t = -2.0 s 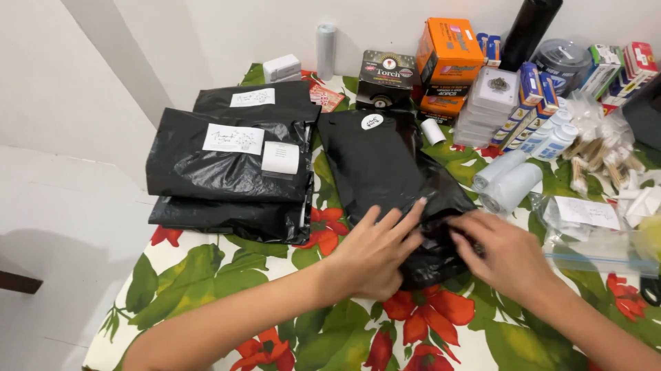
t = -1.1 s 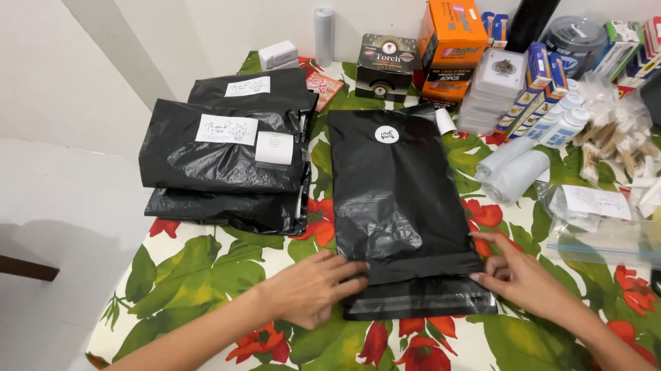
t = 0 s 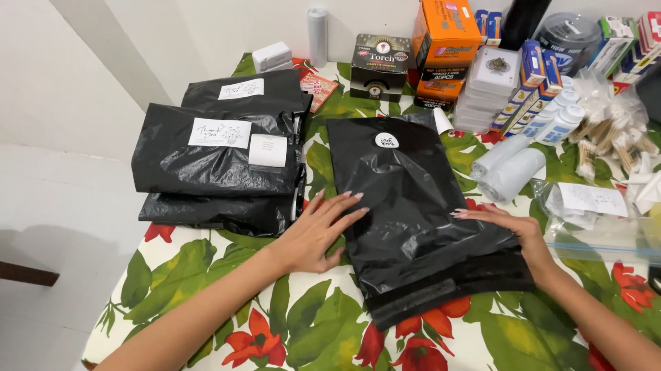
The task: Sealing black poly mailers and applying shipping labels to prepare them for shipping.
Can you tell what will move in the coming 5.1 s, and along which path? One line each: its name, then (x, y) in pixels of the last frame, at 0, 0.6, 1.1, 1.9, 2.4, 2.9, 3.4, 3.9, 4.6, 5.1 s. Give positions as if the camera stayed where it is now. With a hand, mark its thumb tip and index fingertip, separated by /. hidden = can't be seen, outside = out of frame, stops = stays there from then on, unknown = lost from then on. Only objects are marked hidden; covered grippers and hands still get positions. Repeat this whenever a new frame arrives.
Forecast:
black poly mailer with round sticker: (418, 216) (410, 257) (417, 257) (401, 208) (400, 199) (398, 198) (400, 203) (399, 202) (405, 202) (414, 183)
left hand: (341, 251)/(367, 209) (347, 272)/(376, 262) (353, 262)/(362, 264) (337, 182)/(344, 192) (348, 195)/(342, 179) (368, 233)/(352, 186) (345, 242)/(342, 211) (354, 189)/(330, 158) (350, 183)/(337, 183) (359, 150)/(350, 159)
right hand: (482, 233)/(462, 218) (478, 305)/(448, 283) (486, 290)/(466, 274) (448, 193)/(452, 183) (443, 182)/(465, 165) (458, 211)/(481, 182) (456, 207)/(476, 181) (435, 183)/(454, 160) (443, 173)/(459, 156) (473, 149)/(479, 127)

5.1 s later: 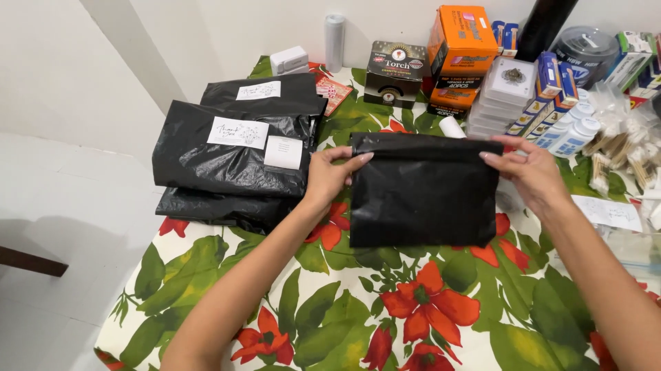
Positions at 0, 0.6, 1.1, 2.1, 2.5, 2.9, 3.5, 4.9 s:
black poly mailer with round sticker: (423, 191) (433, 171) (416, 216) (412, 215) (417, 217) (416, 216) (422, 201) (412, 206)
left hand: (371, 156)/(361, 164) (369, 181)/(365, 180) (356, 243)/(350, 242) (357, 205)/(346, 201) (359, 174)/(360, 168) (359, 171)/(359, 167) (365, 162)/(355, 155) (352, 199)/(345, 188)
right hand: (484, 159)/(491, 137) (493, 188)/(506, 158) (493, 268)/(488, 223) (471, 224)/(482, 200) (469, 177)/(476, 166) (463, 180)/(472, 163) (475, 172)/(482, 160) (470, 219)/(474, 236)

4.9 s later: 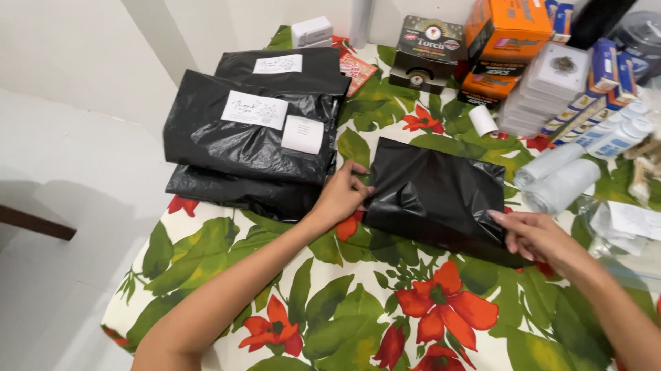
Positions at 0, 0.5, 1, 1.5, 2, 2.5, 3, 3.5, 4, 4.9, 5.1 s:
black poly mailer with round sticker: (436, 199) (437, 218) (438, 220) (439, 214) (436, 213) (435, 213) (436, 209) (439, 208) (431, 201) (429, 212) (429, 214)
clear adhesive liner strip: hidden hidden hidden hidden hidden hidden hidden hidden (432, 218) outside outside
left hand: (373, 188)/(365, 176) (373, 197)/(369, 189) (359, 236)/(364, 219) (360, 257)/(363, 217) (353, 262)/(365, 222) (358, 255)/(362, 217) (364, 253)/(368, 212) (364, 251)/(370, 217) (353, 255)/(352, 231) (347, 257)/(346, 241) (346, 258)/(347, 241)
right hand: (496, 217)/(498, 235) (502, 222)/(512, 236) (492, 257)/(489, 241) (384, 261)/(376, 245) (368, 255)/(367, 241) (373, 257)/(371, 242) (384, 252)/(378, 244) (385, 242)/(382, 242) (462, 195)/(455, 195) outside outside

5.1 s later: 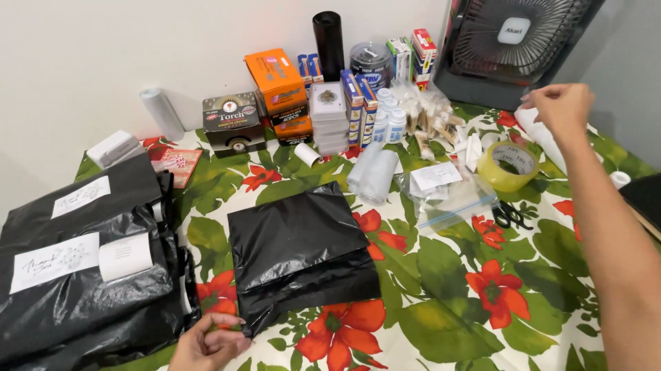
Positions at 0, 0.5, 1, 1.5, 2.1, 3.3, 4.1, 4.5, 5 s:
left hand: (245, 341)/(241, 323) (242, 337)/(240, 321) (244, 339)/(242, 321) (250, 339)/(248, 321) (242, 348)/(242, 328) (233, 280)/(234, 293) (227, 281)/(232, 289) (232, 329)/(226, 306) (238, 317)/(243, 284)
right hand: (535, 95)/(524, 99) (486, 117)/(483, 120) (471, 99)/(461, 93) (488, 86)/(487, 74) (373, 252)/(357, 224) (362, 236)/(365, 228) (358, 245)/(356, 227) (391, 270)/(373, 229) (377, 262)/(358, 251)

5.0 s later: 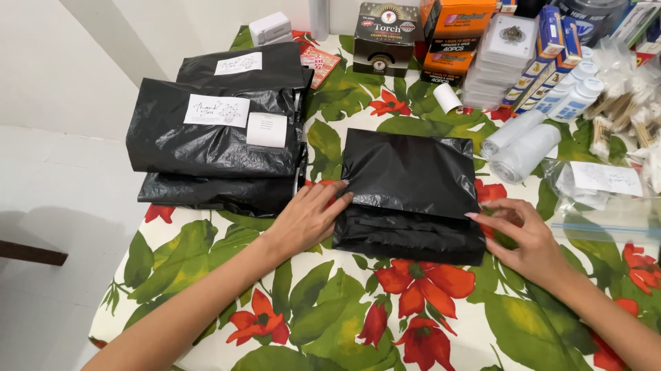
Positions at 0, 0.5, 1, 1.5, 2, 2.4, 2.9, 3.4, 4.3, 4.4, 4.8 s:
black poly mailer with round sticker: (410, 196) (408, 195) (410, 174) (411, 173) (413, 176) (413, 176) (416, 174) (409, 170) stops
left hand: (332, 222)/(350, 196) (341, 213)/(348, 213) (354, 201)/(349, 198) (350, 173)/(341, 188) (353, 170)/(345, 181) (358, 169)/(343, 175) (372, 173)/(357, 146) (411, 219)/(395, 167) (379, 218)/(339, 168) (379, 223)/(346, 168) (407, 243)/(418, 195)
right hand: (485, 235)/(473, 214) (477, 235)/(467, 217) (472, 217)/(471, 189) (471, 193)/(476, 174) (470, 191)/(478, 168) (470, 192)/(480, 168) (471, 193)/(497, 159) (409, 221)/(424, 175) (457, 235)/(476, 190) (465, 242)/(476, 199) (598, 243)/(596, 239)

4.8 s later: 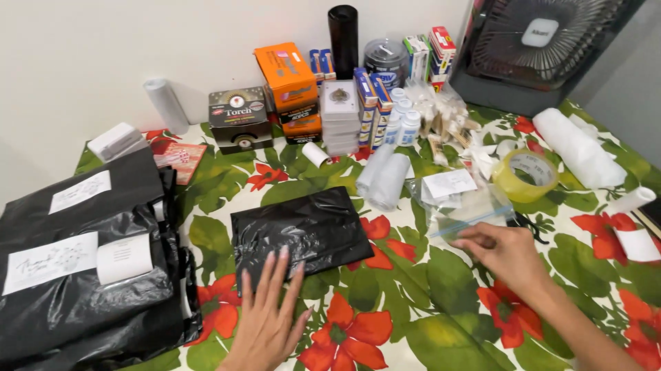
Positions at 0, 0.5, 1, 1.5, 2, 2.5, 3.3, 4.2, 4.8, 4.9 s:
clear zip bag of labels: (462, 206) (460, 195) (461, 191) (469, 193) (477, 188) (470, 183) (463, 193) (485, 200) (477, 222) (477, 222)
white paper label: hidden hidden hidden hidden hidden hidden hidden (492, 191) (493, 178) (478, 191)
left hand: (315, 310)/(304, 263) (463, 243)/(466, 211) (459, 209)/(454, 211) (460, 190)/(456, 192) (458, 178)/(454, 178) (457, 182)/(461, 180) (453, 175)/(451, 172) (480, 203)/(488, 175) (490, 188)/(478, 184) (478, 195)/(464, 195)
right hand: (463, 239)/(461, 235) (479, 251)/(474, 232) (491, 244)/(482, 229) (478, 221)/(472, 218) (478, 213)/(460, 210) (460, 204)/(456, 207) (466, 193)/(467, 193) (498, 184)/(492, 175) (498, 188)/(494, 163) (484, 204)/(484, 193)

